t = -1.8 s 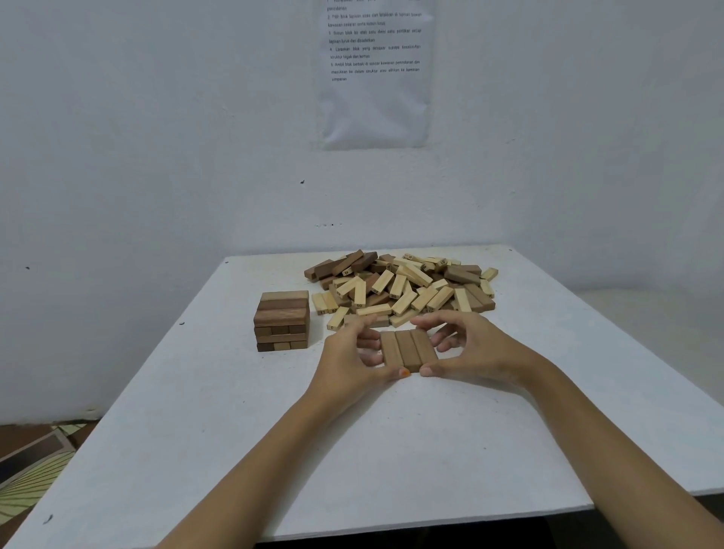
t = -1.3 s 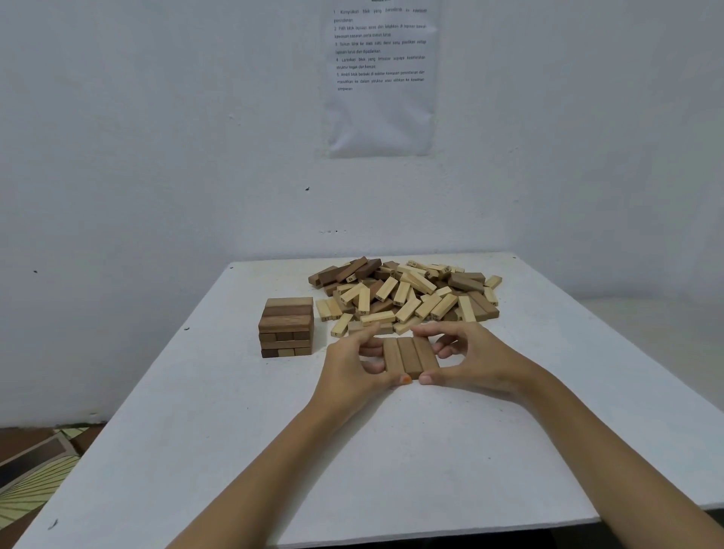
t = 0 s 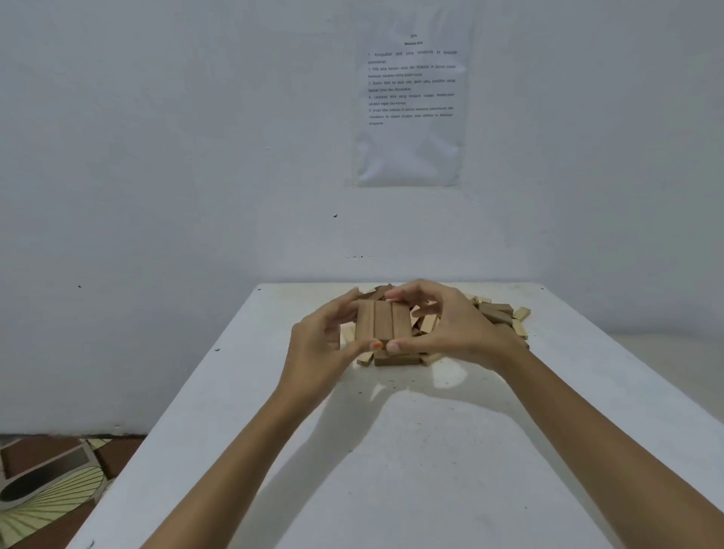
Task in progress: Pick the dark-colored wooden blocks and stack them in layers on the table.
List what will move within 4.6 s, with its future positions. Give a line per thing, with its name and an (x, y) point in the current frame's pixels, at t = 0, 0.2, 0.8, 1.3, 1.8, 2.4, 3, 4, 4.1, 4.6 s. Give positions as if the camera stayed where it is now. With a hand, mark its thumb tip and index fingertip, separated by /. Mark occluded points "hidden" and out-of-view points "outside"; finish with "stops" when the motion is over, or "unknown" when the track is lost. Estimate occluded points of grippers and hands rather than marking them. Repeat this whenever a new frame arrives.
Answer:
row of three brown wooden blocks: (384, 320) (352, 307) (316, 322) (316, 330) stops
brown wooden block: (496, 314) (496, 314) (496, 314) (496, 314) (496, 314) (496, 314) hidden (495, 304) (513, 288) (533, 298)
left hand: (379, 343)/(357, 288) (345, 326)/(327, 275) (312, 339)/(291, 297) (311, 347)/(293, 306) (310, 349)/(290, 307) (306, 332)/(290, 307) (378, 280)/(387, 272) (483, 287)/(493, 285) (482, 287)/(492, 286) (504, 310)/(501, 297)
right hand: (387, 348)/(387, 299) (352, 332)/(355, 288) (318, 342)/(322, 305) (318, 350)/(322, 313) (318, 353)/(319, 305) (317, 355)/(322, 290) (422, 276)/(410, 270) (490, 312)/(494, 302) (507, 291)/(514, 285) (528, 293)/(520, 285)

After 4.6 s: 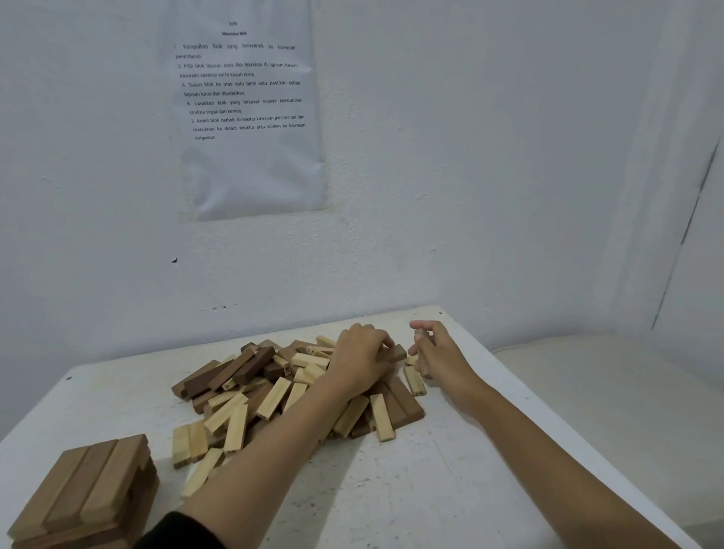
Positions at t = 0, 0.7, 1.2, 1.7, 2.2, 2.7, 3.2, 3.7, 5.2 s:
brown wooden block: (391, 354) (350, 368) (314, 422) outside outside outside outside outside outside
brown wooden block: (405, 397) (400, 394) (392, 390) (301, 542) outside outside outside outside outside
brown wooden block: (423, 338) (415, 371) (407, 401) (322, 524) outside outside outside outside outside
left hand: (395, 357)/(391, 339) (343, 361)/(350, 349) (308, 417)/(309, 396) outside/(265, 505) outside/(254, 514) outside/(273, 537) outside/(266, 547) outside/(252, 516) outside/(205, 499)
right hand: (417, 335)/(408, 324) (394, 394)/(410, 385) (387, 398)/(396, 396) (286, 530)/(288, 497) (326, 518)/(296, 531) (316, 540)/(316, 519) outside/(298, 527) outside/(252, 543) outside/(294, 500)

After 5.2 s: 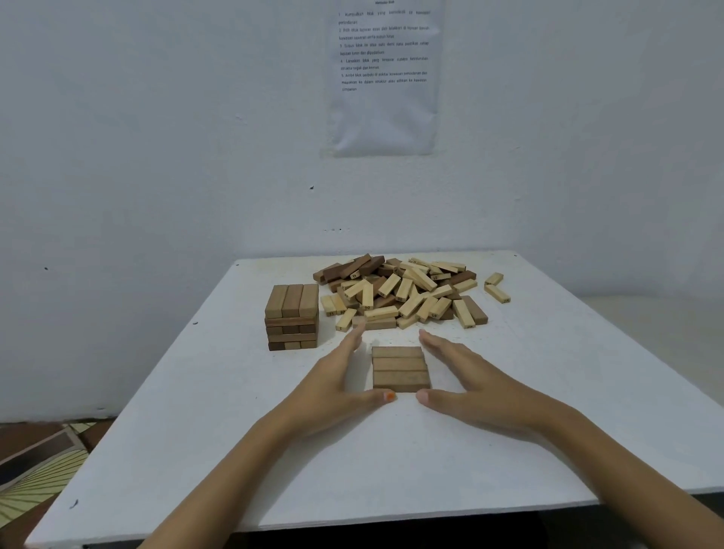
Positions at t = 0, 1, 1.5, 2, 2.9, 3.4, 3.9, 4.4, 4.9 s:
brown wooden block: (400, 380) (368, 323) (297, 292) (294, 302) stops
brown wooden block: (399, 364) (367, 308) (298, 279) (295, 289) stops
brown wooden block: (398, 352) (364, 298) (299, 270) (296, 279) stops
left hand: (398, 391)/(369, 313) (359, 336)/(345, 271) (290, 304)/(276, 254) (283, 315)/(270, 263) (281, 307)/(267, 274) (272, 305)/(271, 277) (258, 298)/(268, 280) (235, 282)/(265, 280) (244, 281)/(269, 274)
right hand: (415, 393)/(418, 328) (382, 339)/(378, 288) (312, 299)/(316, 257) (305, 308)/(310, 270) (307, 301)/(325, 268) (302, 304)/(320, 274) (301, 303)/(318, 272) (305, 320)/(321, 280) (299, 326)/(318, 278)

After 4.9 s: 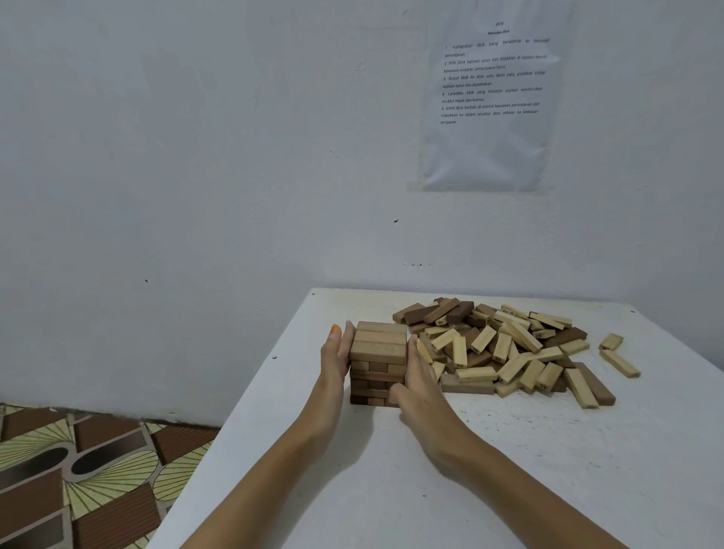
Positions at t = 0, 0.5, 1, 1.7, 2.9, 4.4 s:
left hand: (335, 328)/(356, 318) (333, 328)/(357, 319) (332, 329)/(349, 324) (339, 334)/(364, 330) (332, 331)/(348, 316) (478, 349)/(478, 303)
right hand: (390, 384)/(407, 326) (388, 387)/(409, 326) (394, 391)/(416, 333) (393, 392)/(408, 336) (398, 347)/(416, 320) (490, 329)/(491, 301)

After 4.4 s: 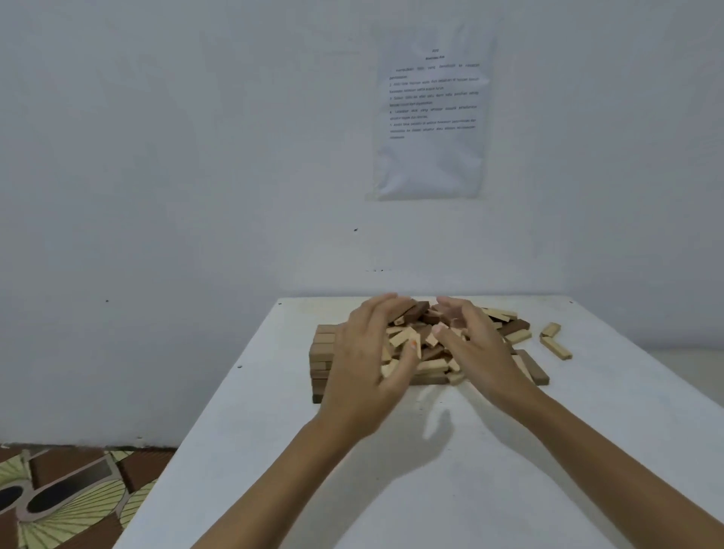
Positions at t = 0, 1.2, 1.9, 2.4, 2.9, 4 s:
dark brown wooden block: hidden hidden (493, 305) (481, 300) (473, 325) (443, 419)
dark brown wooden block: hidden (517, 323) (517, 323) (509, 322) (527, 317) (474, 427)
brown wooden block: (533, 367) hidden hidden hidden hidden (474, 388)
left hand: (414, 339)/(415, 299) (513, 333)/(501, 333) (501, 304)/(501, 303) (488, 299)/(483, 295) (474, 313)/(482, 318) (443, 402)/(440, 386)
right hand: (433, 323)/(433, 298) (521, 339)/(526, 349) (532, 312)/(524, 310) (511, 333)/(506, 328) (533, 326)/(523, 321) (447, 393)/(464, 398)

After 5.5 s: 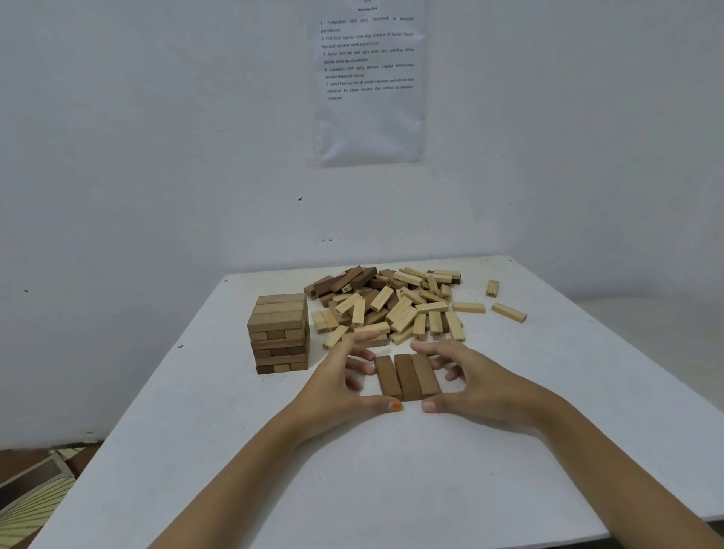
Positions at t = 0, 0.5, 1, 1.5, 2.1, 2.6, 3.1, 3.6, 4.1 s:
dark brown wooden block: (388, 378) (386, 373) (382, 370) (382, 368) (382, 369) (382, 374) (372, 343) (289, 288) (256, 296)
dark brown wooden block: (407, 377) (403, 372) (399, 369) (399, 367) (398, 368) (400, 373) (393, 341) (308, 286) (274, 293)
brown wooden block: (425, 375) (420, 370) (417, 368) (416, 366) (415, 367) (417, 371) (413, 338) (330, 284) (293, 292)
left hand: (401, 403)/(383, 329) (402, 398)/(384, 339) (400, 394)/(385, 348) (401, 391)/(392, 365) (397, 394)/(385, 327) (398, 399)/(387, 335) (390, 372)/(377, 305) (302, 316)/(298, 250) (265, 320)/(268, 263)
right hand: (417, 404)/(407, 340) (411, 397)/(413, 342) (406, 394)/(409, 361) (404, 391)/(405, 359) (408, 393)/(397, 333) (404, 401)/(391, 335) (403, 373)/(388, 298) (310, 312)/(307, 255) (272, 317)/(274, 268)

